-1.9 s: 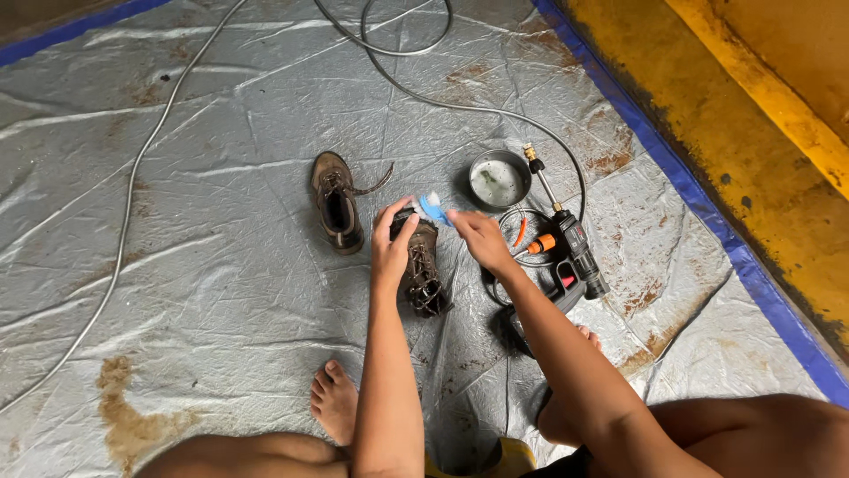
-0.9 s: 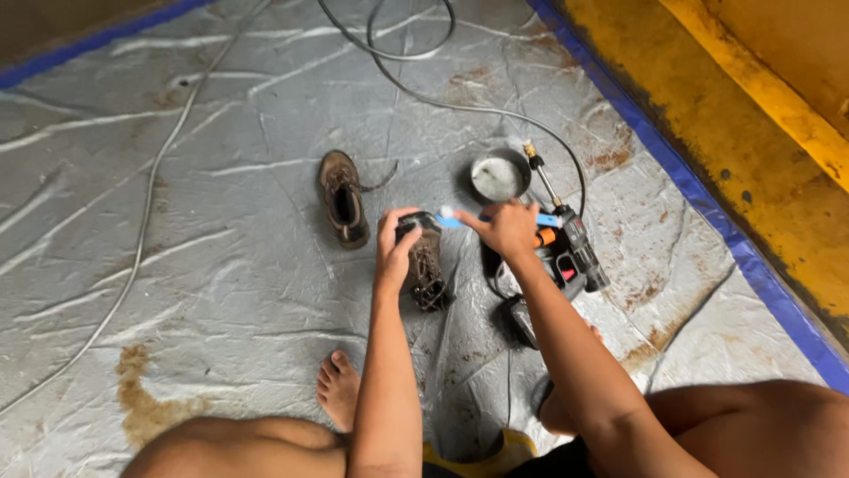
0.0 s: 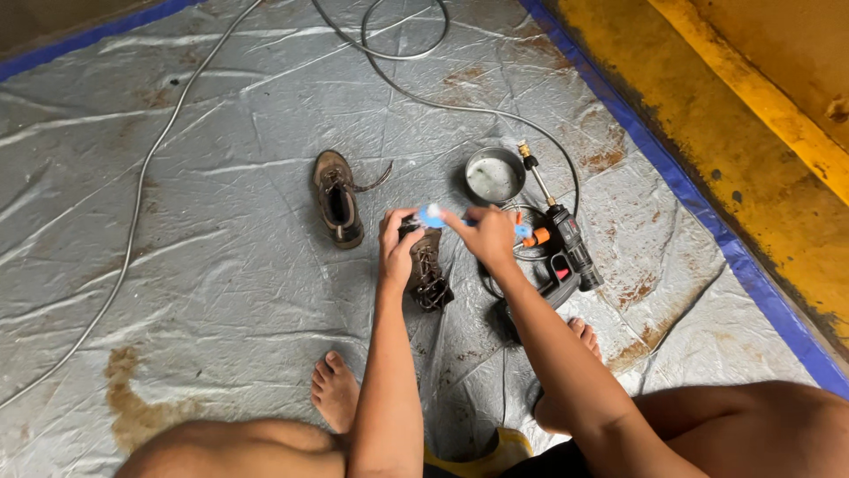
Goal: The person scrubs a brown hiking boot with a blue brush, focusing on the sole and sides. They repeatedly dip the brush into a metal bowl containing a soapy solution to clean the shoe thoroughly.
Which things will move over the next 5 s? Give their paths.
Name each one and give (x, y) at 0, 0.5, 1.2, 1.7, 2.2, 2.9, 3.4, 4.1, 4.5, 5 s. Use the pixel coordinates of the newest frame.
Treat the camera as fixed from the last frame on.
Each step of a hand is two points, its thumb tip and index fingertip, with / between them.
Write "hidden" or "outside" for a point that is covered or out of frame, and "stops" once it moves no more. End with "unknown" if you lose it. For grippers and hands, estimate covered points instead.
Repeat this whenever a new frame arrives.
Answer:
blue scrub brush: (464, 222) (467, 222) (467, 208) (458, 211) (467, 206) (462, 209) (459, 206) (474, 199) (459, 211) (460, 221)
right hand: (438, 217)/(462, 226) (446, 216)/(470, 227) (437, 208)/(470, 212) (428, 214)/(459, 216) (436, 205)/(469, 209) (435, 208)/(464, 212) (430, 208)/(462, 206) (446, 201)/(479, 201) (437, 209)/(465, 214) (444, 222)/(462, 232)

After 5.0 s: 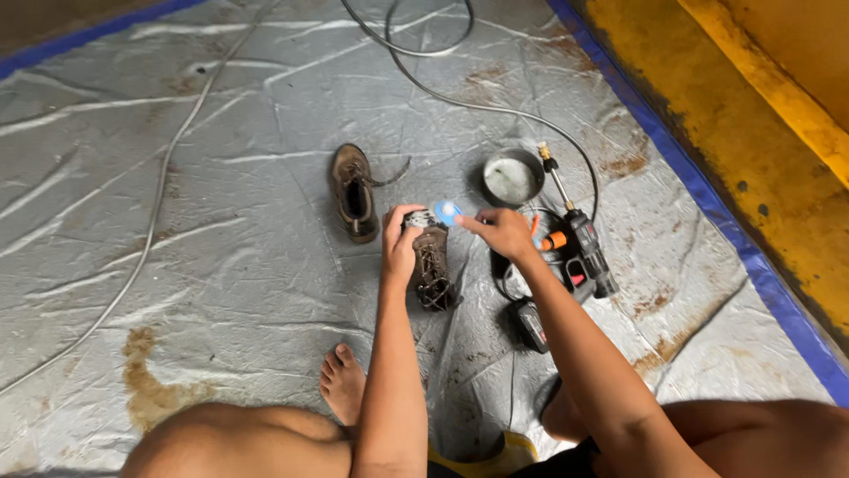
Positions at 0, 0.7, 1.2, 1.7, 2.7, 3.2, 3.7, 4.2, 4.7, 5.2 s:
blue scrub brush: (472, 220) (466, 219) (466, 229) (460, 230) (464, 238) (451, 239) (461, 231) (464, 243) (456, 242) (463, 219)
right hand: (456, 221)/(473, 232) (444, 212)/(462, 220) (446, 221)/(464, 237) (443, 223)/(455, 239) (451, 230)/(460, 245) (439, 232)/(447, 245) (445, 225)/(453, 242) (455, 237)/(462, 249) (445, 235)/(452, 252) (441, 209)/(464, 228)

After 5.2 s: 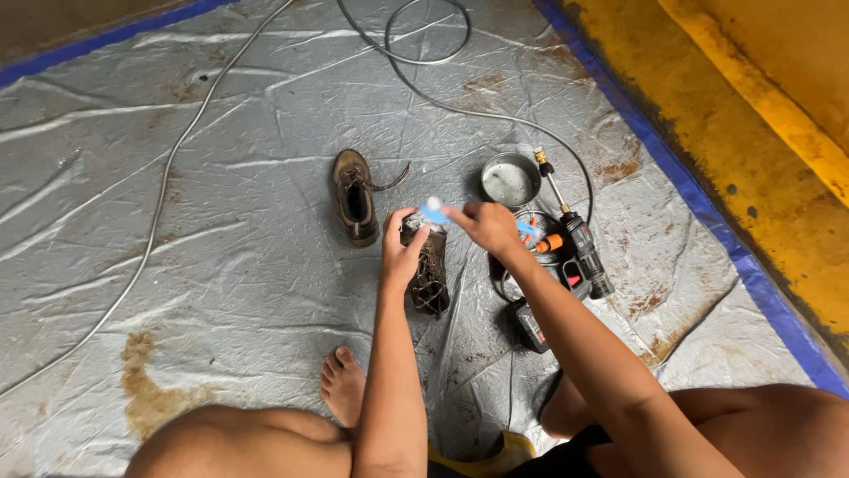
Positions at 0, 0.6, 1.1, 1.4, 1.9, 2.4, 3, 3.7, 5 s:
brown hiking boot: (427, 263) (450, 264) (435, 251) (434, 249) (435, 250) (431, 250) (428, 251) (424, 252) (419, 255)
blue scrub brush: (464, 220) (473, 207) (479, 236) (471, 232) (467, 225) (466, 244) (458, 248) (454, 259) (449, 258)
left hand: (426, 227)/(416, 210) (447, 236)/(426, 200) (422, 219)/(415, 208) (417, 222)/(417, 211) (421, 226)/(423, 214) (410, 228)/(413, 216) (408, 227)/(409, 218) (404, 228)/(400, 221) (399, 231)/(398, 228)
right hand: (443, 210)/(465, 229) (439, 219)/(470, 212) (456, 224)/(477, 242) (450, 220)/(470, 244) (447, 211)/(468, 235) (453, 233)/(470, 257) (446, 237)/(459, 261) (448, 250)/(457, 275) (432, 244)/(445, 265)

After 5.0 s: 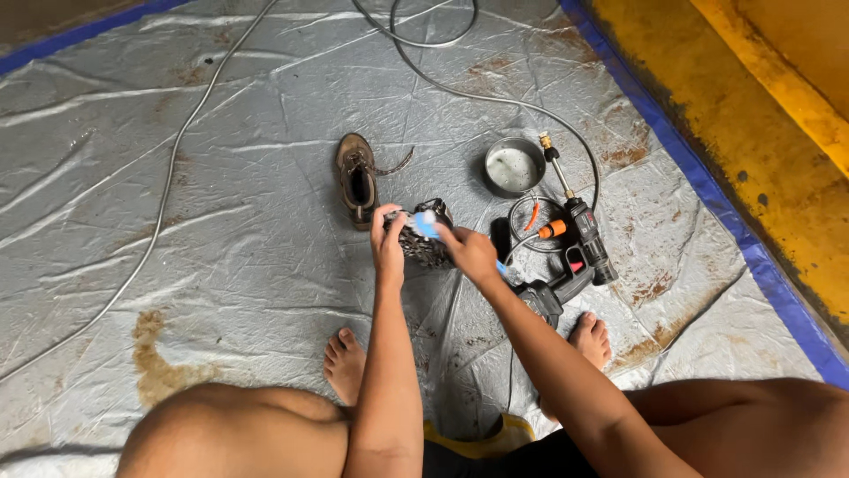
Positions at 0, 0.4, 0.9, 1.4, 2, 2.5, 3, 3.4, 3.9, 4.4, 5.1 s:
brown hiking boot: (421, 236) (415, 237) (412, 236) (411, 239) (409, 255) (414, 253) (416, 252) (422, 252) (402, 263) (431, 231) (417, 246)
blue scrub brush: (451, 240) (442, 251) (433, 253) (455, 266) (461, 254) (451, 257) (481, 250) (501, 248) (499, 260) (475, 201) (450, 223)
left hand: (400, 213)/(399, 210) (385, 216)/(393, 213) (397, 222)/(388, 219) (389, 224)/(381, 220) (399, 262)/(376, 258) (402, 265)/(380, 264) (402, 263)/(380, 261) (408, 261)/(377, 244) (460, 249)/(429, 218) (437, 210)/(425, 212) (419, 219)/(410, 197)
right hand: (433, 226)/(446, 248) (433, 243)/(444, 267) (423, 246)/(436, 267) (436, 254)/(450, 277) (439, 257)/(468, 264) (424, 263)/(453, 264) (456, 252)/(487, 256) (475, 249)/(503, 256) (482, 250)/(502, 266) (465, 209)/(468, 215) (443, 228)/(443, 223)

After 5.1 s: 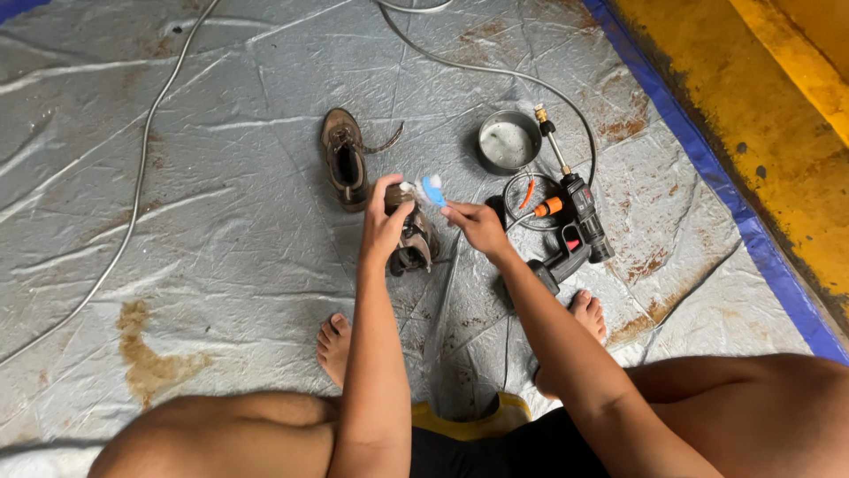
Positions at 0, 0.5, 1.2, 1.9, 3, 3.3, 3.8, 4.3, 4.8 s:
blue scrub brush: (444, 206) (445, 209) (456, 210) (465, 194) (450, 201) (448, 199) (472, 173) (470, 200) (470, 196)
left hand: (412, 203)/(402, 179) (399, 196)/(405, 186) (399, 189)/(410, 181) (406, 190)/(417, 182) (410, 187)/(418, 178) (407, 186)/(414, 175) (405, 187)/(415, 178) (401, 188)/(411, 180) (417, 206)/(415, 180)
right hand: (437, 211)/(436, 206) (439, 202)/(440, 227) (434, 207)/(450, 214) (435, 200)/(467, 200) (418, 219)/(452, 206) (420, 216)/(454, 201) (441, 177)/(475, 180) (449, 193)/(477, 205) (449, 185)/(473, 201)

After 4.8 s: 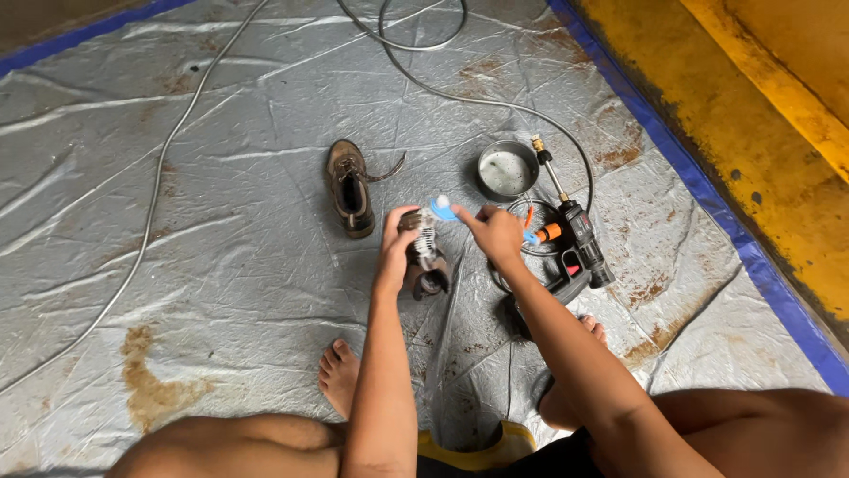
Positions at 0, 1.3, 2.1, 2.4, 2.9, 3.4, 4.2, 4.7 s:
brown hiking boot: (423, 252) (441, 246) (427, 231) (423, 223) (419, 229) (419, 228) (425, 233) (424, 237)
blue scrub brush: (471, 220) (468, 215) (468, 214) (459, 230) (451, 231) (456, 226) (460, 231) (465, 215)
left hand: (419, 230)/(418, 206) (441, 241)/(427, 202) (425, 235)/(409, 197) (409, 207)/(400, 195) (402, 209)/(397, 198) (398, 209)/(394, 197) (398, 212)/(397, 201) (404, 213)/(405, 199)
right hand: (451, 211)/(475, 226) (443, 216)/(470, 219) (442, 222)/(471, 214) (433, 244)/(460, 231) (429, 244)/(456, 228) (430, 238)/(459, 225) (437, 241)/(463, 231) (443, 222)/(471, 212)

